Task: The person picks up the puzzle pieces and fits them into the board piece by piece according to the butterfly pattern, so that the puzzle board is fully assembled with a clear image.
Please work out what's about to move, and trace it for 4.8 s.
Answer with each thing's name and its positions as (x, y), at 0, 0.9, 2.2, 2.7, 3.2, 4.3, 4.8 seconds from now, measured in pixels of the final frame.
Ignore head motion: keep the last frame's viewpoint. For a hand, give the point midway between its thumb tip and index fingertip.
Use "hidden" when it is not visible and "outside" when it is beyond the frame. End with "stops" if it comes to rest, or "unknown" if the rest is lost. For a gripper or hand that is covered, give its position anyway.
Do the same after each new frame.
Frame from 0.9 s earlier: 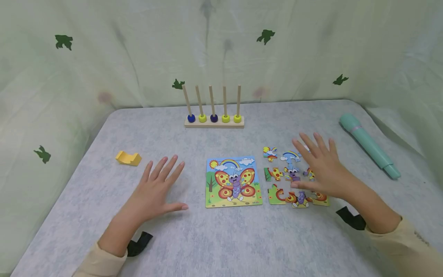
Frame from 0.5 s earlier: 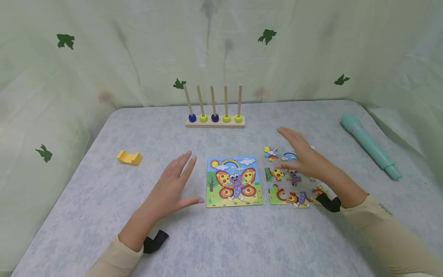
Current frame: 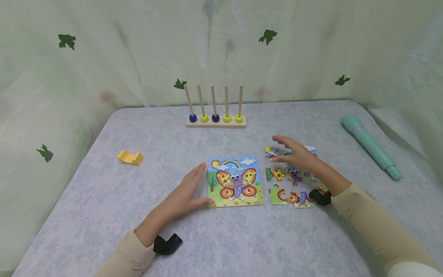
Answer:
sun puzzle piece: (272, 153) (271, 150) (218, 166) stops
right hand: (266, 148) (264, 150) (215, 169) (213, 167) (230, 158) (288, 154) (286, 156)

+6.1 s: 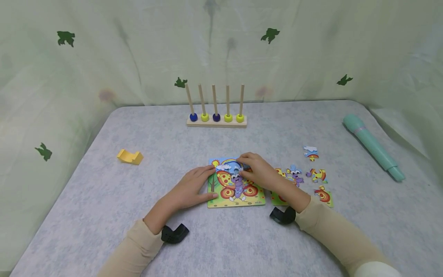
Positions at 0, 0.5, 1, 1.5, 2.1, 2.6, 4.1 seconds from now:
cloud puzzle piece: (311, 153) (311, 153) (311, 153) (311, 153) (311, 153) (311, 153) (250, 164)
right hand: (230, 167) (228, 167) (232, 163) (283, 141) (303, 147) (303, 154) (242, 168)

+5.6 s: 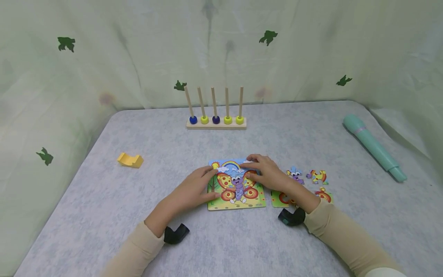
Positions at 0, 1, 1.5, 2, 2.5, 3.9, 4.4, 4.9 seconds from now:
tree and wing puzzle piece: (276, 176) (276, 176) (276, 176) (276, 173) (243, 172) (220, 182) stops
right hand: (237, 170) (266, 164) (269, 174) (268, 175) (238, 175) (215, 182) (215, 182) (221, 176)

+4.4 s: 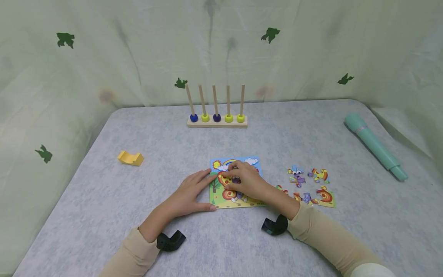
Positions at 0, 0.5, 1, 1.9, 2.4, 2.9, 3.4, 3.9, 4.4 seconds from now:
butterfly face puzzle piece: (296, 176) (296, 176) (296, 176) (297, 175) (295, 171) (260, 170) (241, 181) stops
right hand: (217, 181) (223, 175) (269, 163) (287, 175) (283, 173) (250, 171) (229, 182) (226, 183) (228, 178)

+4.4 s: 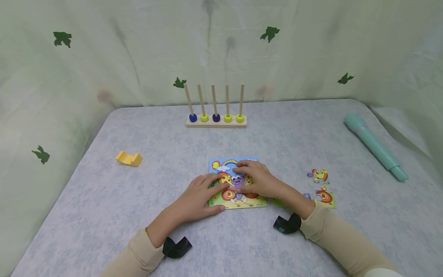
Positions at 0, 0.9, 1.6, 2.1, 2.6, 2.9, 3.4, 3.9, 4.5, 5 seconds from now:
yellow wing puzzle piece: (318, 175) (318, 175) (318, 175) (319, 175) (321, 176) (318, 169) (276, 170) (251, 179) stops
right hand: (228, 179) (264, 165) (307, 166) (309, 174) (309, 175) (305, 169) (265, 172) (239, 180) (237, 182) (241, 180)

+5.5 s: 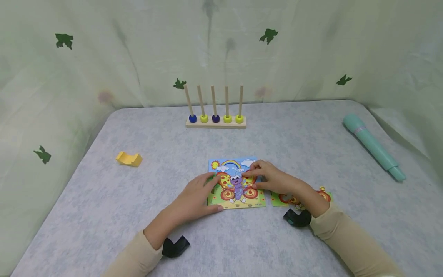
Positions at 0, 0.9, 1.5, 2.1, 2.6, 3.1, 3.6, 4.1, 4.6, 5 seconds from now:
grass and red wing puzzle piece: (280, 199) (280, 199) (280, 199) (278, 196) (278, 194) (246, 188) (221, 195) stops
right hand: (241, 181) (264, 178) (271, 193) (271, 196) (271, 194) (240, 188) (217, 194) (213, 194) (215, 193) (228, 188)

